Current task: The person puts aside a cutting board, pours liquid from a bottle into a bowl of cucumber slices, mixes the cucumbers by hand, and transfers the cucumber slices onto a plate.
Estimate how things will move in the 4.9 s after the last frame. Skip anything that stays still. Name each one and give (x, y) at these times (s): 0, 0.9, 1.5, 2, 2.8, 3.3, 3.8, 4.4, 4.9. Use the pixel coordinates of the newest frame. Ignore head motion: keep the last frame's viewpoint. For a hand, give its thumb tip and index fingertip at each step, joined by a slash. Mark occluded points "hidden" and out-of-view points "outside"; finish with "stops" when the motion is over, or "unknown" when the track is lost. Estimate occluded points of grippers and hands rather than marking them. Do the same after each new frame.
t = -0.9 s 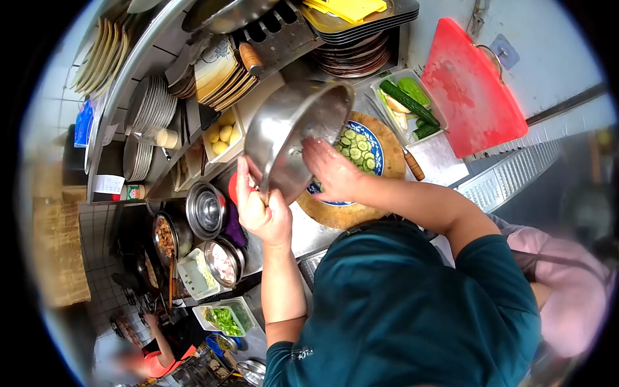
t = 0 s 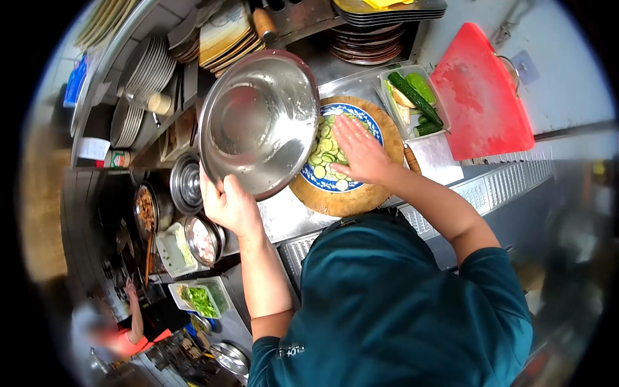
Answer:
large stainless steel bowl: (259, 124) (256, 132) (244, 132) (246, 130) (247, 133) (240, 138) (236, 138) (213, 183) (235, 186)
pile of cucumber slices: (333, 153) (343, 144) stops
single cucumber slice: hidden hidden hidden hidden hidden hidden (344, 171) (321, 211) hidden
left hand: (226, 177)/(216, 158) (224, 177)/(215, 159) (223, 177)/(216, 159) (225, 175)/(217, 157) (222, 180)/(213, 162) (222, 186)/(214, 169) (224, 190)/(212, 171) (210, 232)/(203, 221) (223, 235)/(221, 230)
right hand: (330, 164)/(334, 123) (343, 183)/(337, 180) (344, 178)/(347, 175) (342, 172)/(344, 168) (351, 177)/(350, 175) (349, 175)/(349, 171) (352, 177)/(350, 177) (331, 218)/(331, 209) outside

